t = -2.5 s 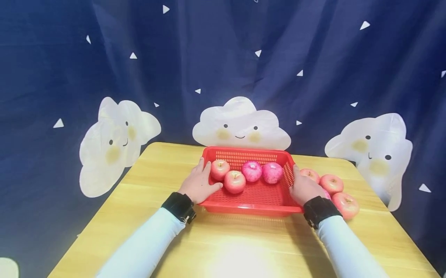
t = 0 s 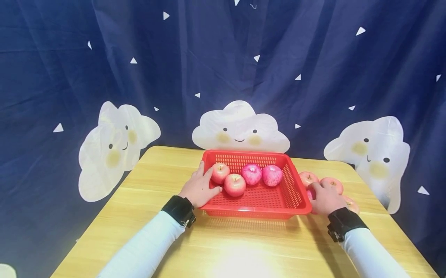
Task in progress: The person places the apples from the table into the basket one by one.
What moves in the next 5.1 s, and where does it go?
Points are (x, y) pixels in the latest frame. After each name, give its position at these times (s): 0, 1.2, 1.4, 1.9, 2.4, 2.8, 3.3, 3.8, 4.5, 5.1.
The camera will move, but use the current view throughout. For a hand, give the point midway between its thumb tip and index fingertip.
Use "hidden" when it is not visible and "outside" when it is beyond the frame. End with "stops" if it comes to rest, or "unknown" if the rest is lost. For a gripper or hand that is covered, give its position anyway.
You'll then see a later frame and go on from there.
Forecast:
magenta onion-like fruit: (315, 195) (315, 183) (313, 180) (309, 175) (290, 170) (273, 176) (263, 181) (261, 187) stops
right hand: (307, 196) (310, 181) (309, 178) (304, 173) (287, 171) (268, 177) (257, 182) (256, 190) (255, 187) (258, 186)

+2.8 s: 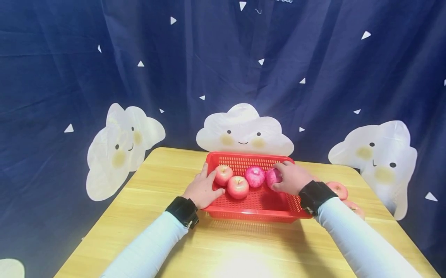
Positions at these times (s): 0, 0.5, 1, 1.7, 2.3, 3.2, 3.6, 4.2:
magenta onion-like fruit: (276, 178) (266, 184) (264, 190) stops
right hand: (272, 179) (260, 184) (259, 192) (258, 189) (261, 188) (299, 178) (309, 181) (306, 184)

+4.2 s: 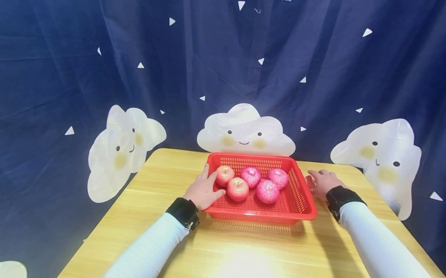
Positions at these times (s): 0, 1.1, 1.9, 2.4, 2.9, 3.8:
red apple: (313, 185) (313, 184) (303, 179) (289, 195) (285, 201) (282, 205)
right hand: (307, 184) (308, 185) (300, 178) (284, 196) (280, 202) (279, 206)

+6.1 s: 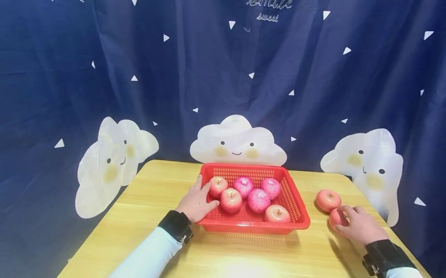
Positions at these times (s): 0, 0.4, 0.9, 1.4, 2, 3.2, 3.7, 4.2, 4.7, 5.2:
red apple: (340, 220) (339, 220) (330, 208) (281, 194) (246, 204) (245, 210) stops
right hand: (336, 219) (337, 219) (327, 203) (279, 191) (240, 203) (240, 208) (239, 208) (245, 205) (274, 199) (313, 187)

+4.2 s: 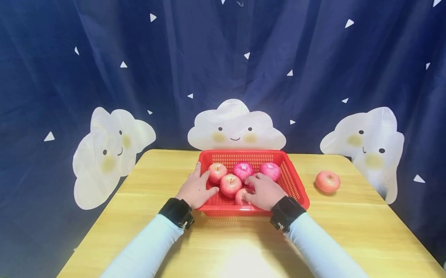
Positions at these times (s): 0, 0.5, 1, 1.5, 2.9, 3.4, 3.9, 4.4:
red apple: (328, 182) (328, 182) (326, 182) (324, 182) (313, 178) (300, 166) (267, 170) (232, 184)
right hand: (243, 192) (273, 185) (312, 172) (322, 179) (311, 173) (298, 164) (264, 168) (229, 183)

